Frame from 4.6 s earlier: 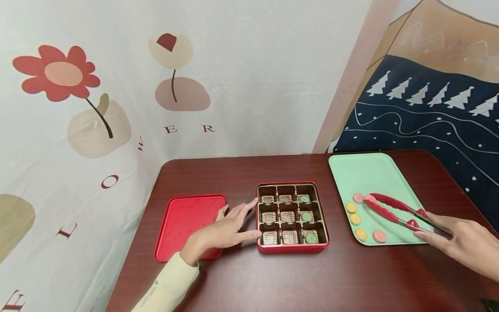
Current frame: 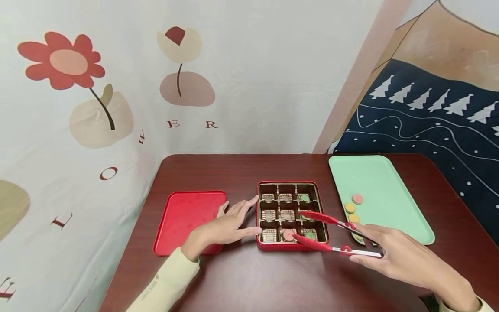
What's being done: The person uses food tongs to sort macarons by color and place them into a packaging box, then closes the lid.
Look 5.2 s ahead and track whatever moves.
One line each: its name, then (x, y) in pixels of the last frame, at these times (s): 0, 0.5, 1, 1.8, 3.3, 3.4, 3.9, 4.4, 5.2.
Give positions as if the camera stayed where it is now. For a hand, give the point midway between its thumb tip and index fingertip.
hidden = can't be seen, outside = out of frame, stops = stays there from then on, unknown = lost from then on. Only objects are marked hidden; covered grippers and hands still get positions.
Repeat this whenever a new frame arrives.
red food tongs: (341, 237) (361, 232) (384, 233) (417, 245) (416, 249) (416, 248) (417, 248) (411, 238) (376, 219)
pink macaron: (377, 236) (377, 236) (377, 236) (377, 236) (377, 233) (377, 232) (380, 231) (375, 222) (343, 207)
right hand: (345, 243) (364, 242) (390, 245) (425, 257) (423, 258) (422, 257) (423, 257) (417, 248) (380, 228)

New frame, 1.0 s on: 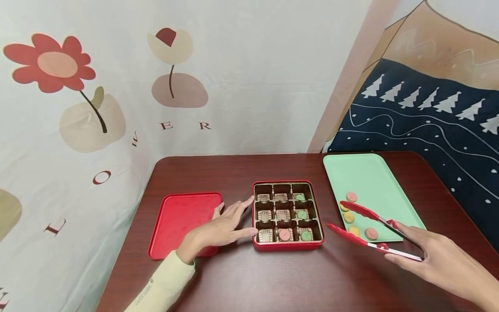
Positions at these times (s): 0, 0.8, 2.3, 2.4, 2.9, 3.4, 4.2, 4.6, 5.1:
red food tongs: (378, 231) (410, 241) (409, 245) (409, 244) (411, 244) (404, 234) (370, 216) (363, 213) (351, 212)
pink macaron: (371, 233) (371, 233) (372, 230) (371, 229) (375, 228) (370, 219) (338, 206) (332, 202) (320, 201)
right hand: (384, 242) (418, 252) (416, 253) (415, 253) (416, 252) (411, 244) (375, 225) (367, 222) (354, 219)

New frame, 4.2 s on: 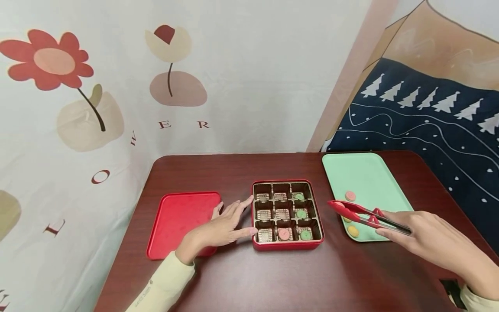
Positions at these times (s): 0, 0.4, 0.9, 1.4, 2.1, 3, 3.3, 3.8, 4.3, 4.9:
red food tongs: (370, 216) (363, 213) (351, 211) (340, 210) (319, 213) (311, 216) (310, 216) (311, 216) (318, 215) (337, 213)
pink macaron: (338, 205) (332, 202) (320, 201) (309, 200) (292, 206) (286, 209) (284, 211) stops
right hand: (374, 225) (366, 221) (354, 219) (342, 218) (322, 220) (314, 223) (314, 223) (316, 224) (323, 224) (339, 220)

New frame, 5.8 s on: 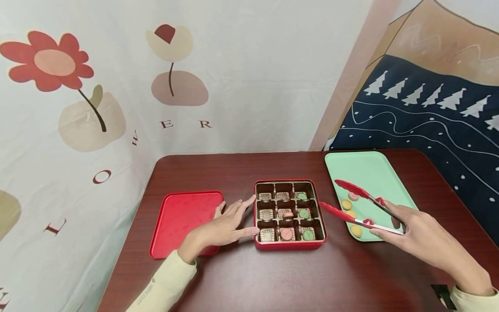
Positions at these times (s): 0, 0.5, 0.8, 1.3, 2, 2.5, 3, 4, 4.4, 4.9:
red food tongs: (366, 211) (372, 209) (377, 206) (382, 206) (386, 207) (389, 209) (390, 210) (389, 211) (388, 207) (379, 204)
pink macaron: (353, 195) (353, 195) (353, 195) (353, 195) (353, 195) (353, 195) (353, 195) (354, 194) (352, 190) (341, 187)
right hand: (370, 219) (377, 218) (383, 217) (391, 217) (394, 217) (395, 218) (395, 220) (393, 219) (393, 217) (383, 212)

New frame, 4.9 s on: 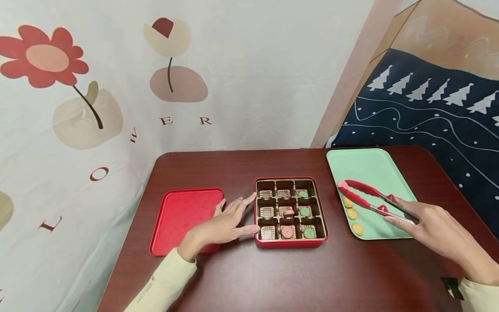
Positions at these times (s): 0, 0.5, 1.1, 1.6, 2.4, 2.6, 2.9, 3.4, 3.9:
red food tongs: (381, 202) (371, 199) (354, 196) (339, 197) (322, 198) (321, 198) (321, 198) (322, 199) (326, 200)
pink macaron: (343, 185) (333, 182) (317, 182) (303, 185) (287, 188) (286, 189) (286, 189) (284, 195) (284, 195)
right hand: (385, 211) (376, 208) (360, 205) (343, 206) (327, 205) (325, 206) (325, 205) (326, 207) (330, 208)

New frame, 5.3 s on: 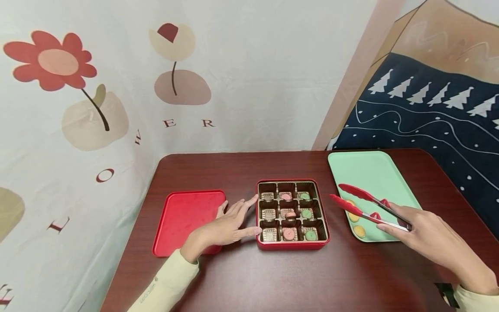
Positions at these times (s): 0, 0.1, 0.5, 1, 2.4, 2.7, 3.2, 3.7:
red food tongs: (373, 207) (375, 208) (382, 211) (385, 214) (387, 215) (387, 215) (390, 215) (386, 212)
right hand: (378, 217) (380, 218) (386, 220) (392, 224) stops

